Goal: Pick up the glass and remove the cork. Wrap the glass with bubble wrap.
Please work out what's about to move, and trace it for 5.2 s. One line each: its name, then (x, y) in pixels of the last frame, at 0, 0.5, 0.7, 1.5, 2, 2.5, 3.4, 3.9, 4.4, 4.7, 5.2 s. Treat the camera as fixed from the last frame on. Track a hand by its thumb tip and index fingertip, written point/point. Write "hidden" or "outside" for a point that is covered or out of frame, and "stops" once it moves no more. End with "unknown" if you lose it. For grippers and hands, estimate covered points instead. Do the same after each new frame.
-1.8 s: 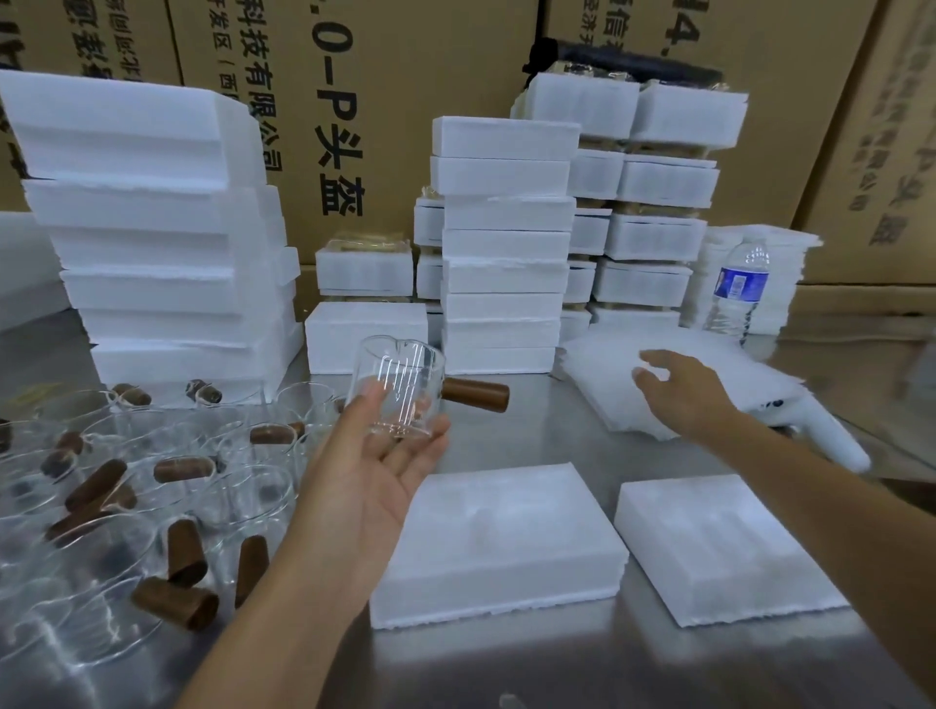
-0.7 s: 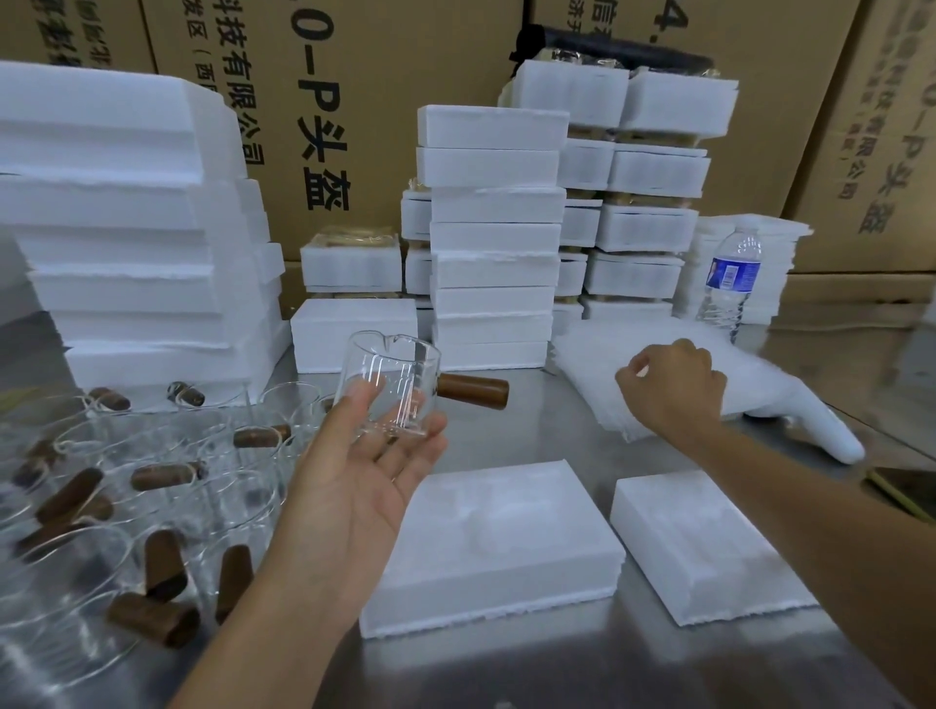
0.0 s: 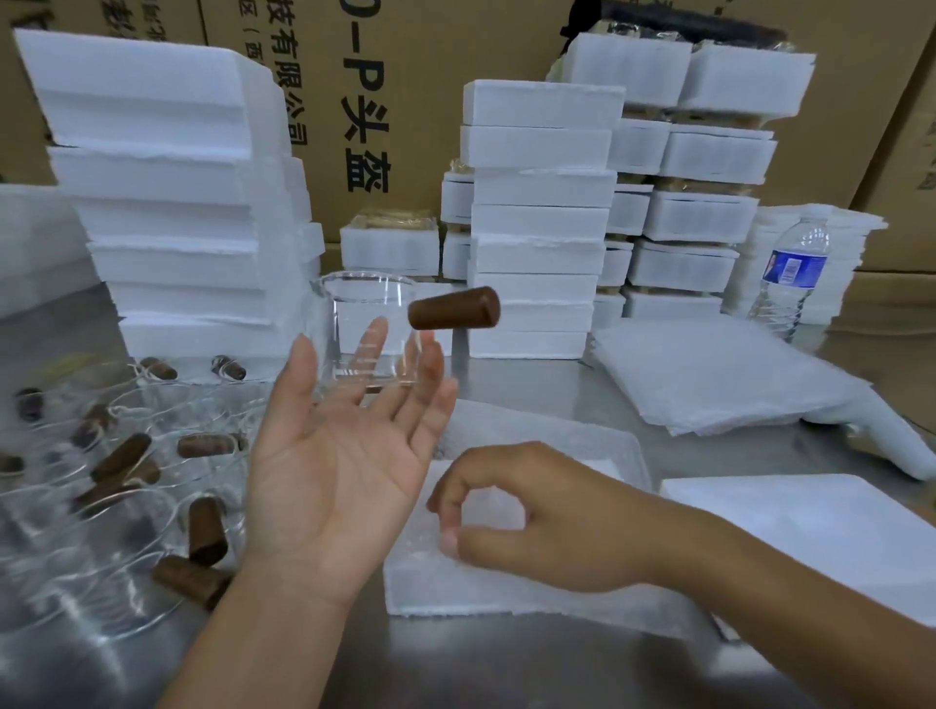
glass cup with wooden handle: (371, 327) (469, 378) (488, 387) (612, 329) (644, 295) (580, 359) hidden hidden (541, 346) (456, 369) (464, 357)
bubble wrap sheet: (544, 497) (545, 538) (545, 538) (479, 477) (495, 486) (537, 409) (586, 393) (593, 390) (599, 387) (536, 350) (532, 322)
left hand: (314, 331)/(393, 315) (440, 372)/(474, 343) (464, 383)/(496, 361) (646, 489)/(612, 505) (570, 413)/(578, 429) (490, 312)/(504, 326) (793, 467)/(788, 463) unknown
right hand: (431, 533)/(439, 532) (561, 385)/(522, 417) (566, 422)/(529, 443) (653, 367)/(617, 393) (673, 354)/(636, 368) (639, 381)/(622, 399) unknown

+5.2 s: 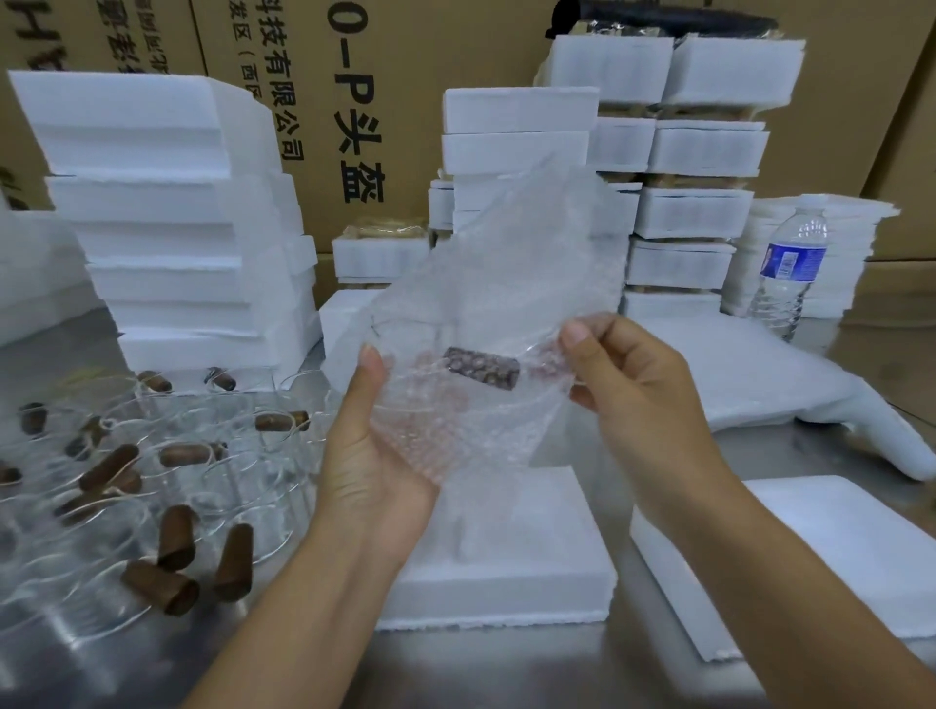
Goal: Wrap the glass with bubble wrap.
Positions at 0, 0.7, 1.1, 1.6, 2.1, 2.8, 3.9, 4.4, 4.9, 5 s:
glass cup with wooden handle: (412, 365) (401, 371) (445, 384) (454, 411) (472, 434) (474, 442) (472, 457) (477, 434) (482, 448) (469, 438)
bubble wrap sheet: (475, 329) (436, 288) (501, 290) (513, 328) (514, 387) (497, 407) (478, 451) (493, 426) (489, 435) (491, 426)
left hand: (386, 347)/(428, 330) (354, 338)/(426, 328) (449, 352)/(427, 340) (499, 422)/(452, 349) (517, 454)/(501, 393) (535, 473)/(507, 376) (549, 479)/(514, 400) (536, 453)/(494, 366) (549, 467)/(504, 421) (541, 452)/(484, 418)
right hand: (559, 321)/(550, 355) (453, 393)/(460, 371) (536, 370)/(512, 397) (537, 376)/(520, 402) (579, 352)/(561, 349) (512, 403)/(489, 454) (513, 405)/(450, 447) (582, 365)/(527, 394) (540, 398)/(486, 427) (574, 370)/(532, 368)

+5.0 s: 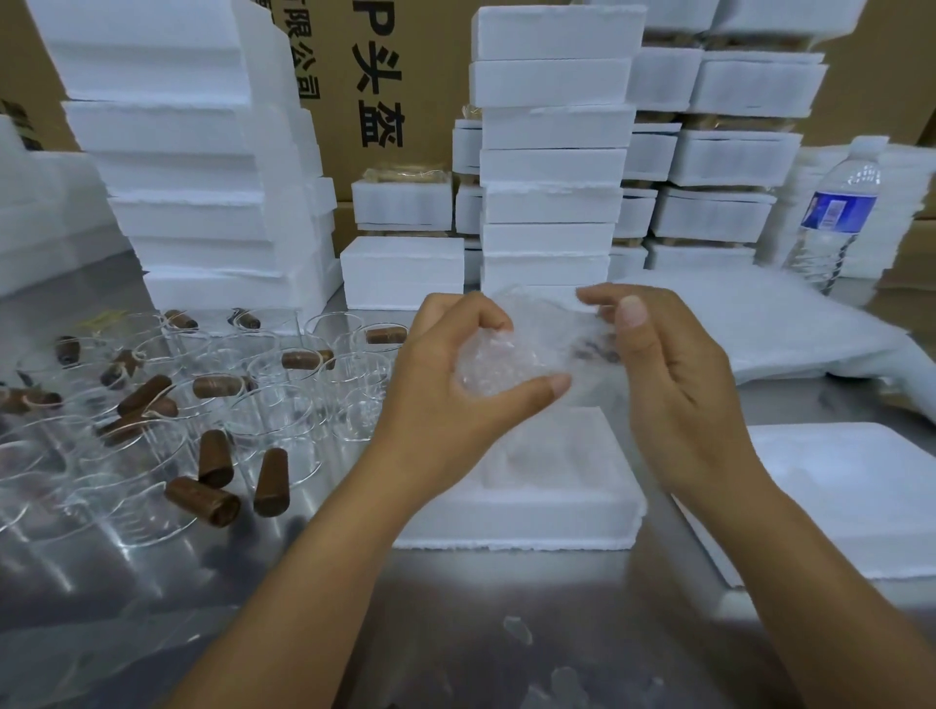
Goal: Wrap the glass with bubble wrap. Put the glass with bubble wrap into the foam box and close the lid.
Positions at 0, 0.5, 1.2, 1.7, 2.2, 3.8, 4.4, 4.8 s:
glass cup with wooden handle: (512, 357) (513, 354) (691, 333) (761, 364) (689, 416) (703, 421) hidden hidden
bubble wrap sheet: (532, 348) (535, 357) (688, 333) (752, 357) (695, 417) (721, 423) hidden hidden
white foam box lid: (518, 482) (518, 482) (518, 482) (518, 482) (518, 482) hidden (811, 364) (774, 394)
white foam box base: (831, 497) (831, 497) (874, 491) (774, 486) (731, 474) (734, 484) stops
left hand: (578, 381)/(522, 344) (562, 357)/(524, 307) (771, 568)/(799, 494) (680, 533)/(692, 510) (651, 519)/(667, 491) unknown
right hand: (618, 296)/(572, 296) (603, 311)/(587, 322) (785, 275)/(759, 295) (848, 288)/(834, 298) (728, 374)/(742, 388) (856, 313)/(844, 318) (869, 344)/(872, 346) (839, 349)/(831, 360)

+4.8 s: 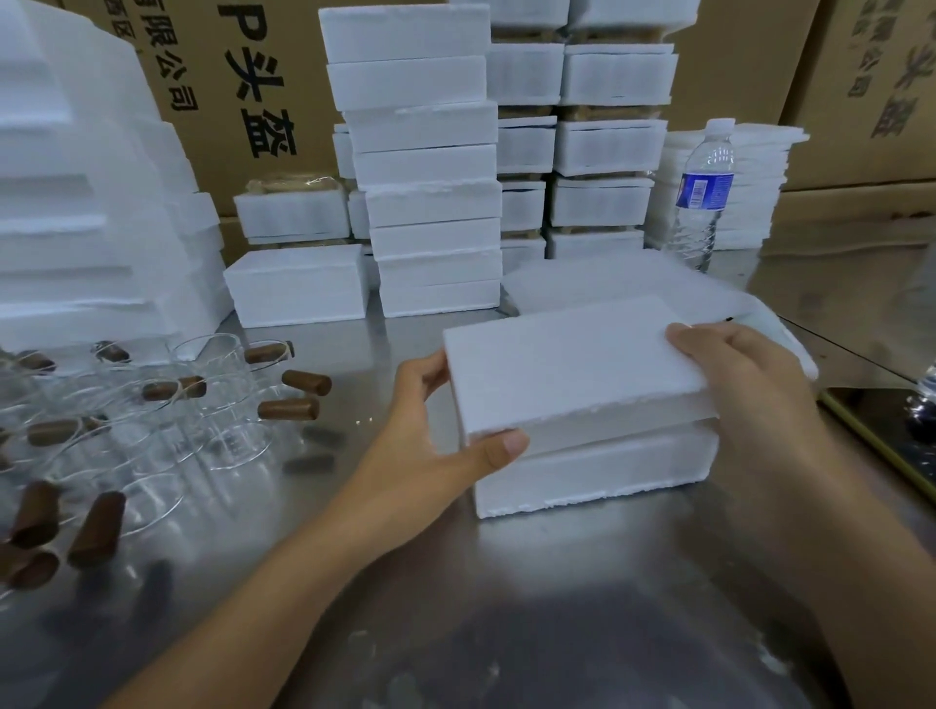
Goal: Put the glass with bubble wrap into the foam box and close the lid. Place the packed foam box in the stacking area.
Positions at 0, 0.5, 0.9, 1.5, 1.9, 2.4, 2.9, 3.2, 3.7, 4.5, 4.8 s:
white foam box lid: (581, 374) (571, 369) (568, 376) (579, 393) (559, 398) (530, 392) (458, 359) (449, 320) (450, 291) (465, 282) (465, 282)
white foam box base: (592, 466) (592, 466) (592, 466) (592, 466) (567, 475) (533, 470) (458, 426) (443, 373) (438, 333) (449, 320) (449, 320)
left hand: (531, 446)/(467, 351) (524, 423)/(460, 297) (512, 412)/(480, 325) (515, 436)/(486, 342) (515, 491)/(471, 348) (479, 483)/(438, 352) (410, 393)/(356, 310) (432, 406)/(430, 390) (461, 446)/(449, 454) unknown
right hand: (664, 321)/(663, 333) (648, 329)/(644, 303) (642, 340)/(642, 314) (648, 368)/(640, 365) (632, 360)/(622, 376) (573, 397)/(584, 339) (480, 415)/(483, 344) (451, 355)/(458, 298) (447, 312)/(454, 263) unknown

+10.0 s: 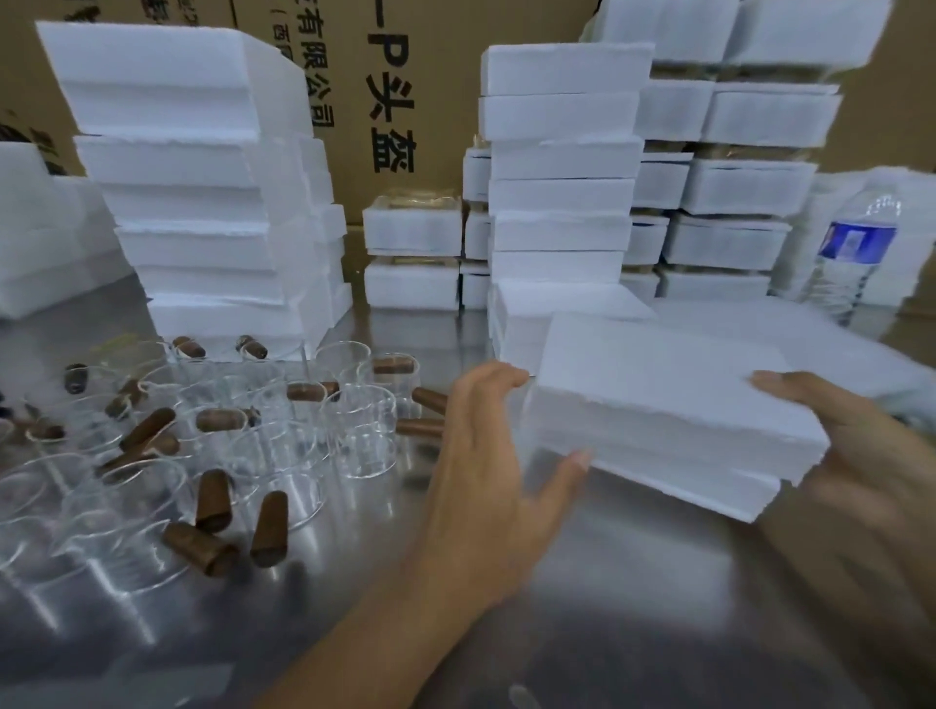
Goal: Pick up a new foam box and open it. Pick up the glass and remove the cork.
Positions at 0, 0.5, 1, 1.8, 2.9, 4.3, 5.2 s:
white foam box lid: (673, 387) (688, 420) (733, 374) (616, 398) (522, 491) (486, 537) (486, 537)
white foam box base: (651, 471) (765, 511) stops
glass cup with wooden handle: (389, 386) (389, 386) (389, 386) (389, 386) (389, 386) (422, 342) (452, 343)
left hand: (591, 444)/(539, 368) (589, 479)/(570, 410) (635, 498)/(576, 417) (665, 489)/(608, 331) (489, 489)/(490, 468) (471, 495)/(448, 500) (436, 310)/(468, 312)
right hand: (736, 372)/(706, 368) (745, 395)/(704, 386) (816, 326)/(805, 301) (651, 424)/(623, 315) (600, 586)/(560, 394) (473, 345)/(471, 383) (691, 349)/(709, 319)

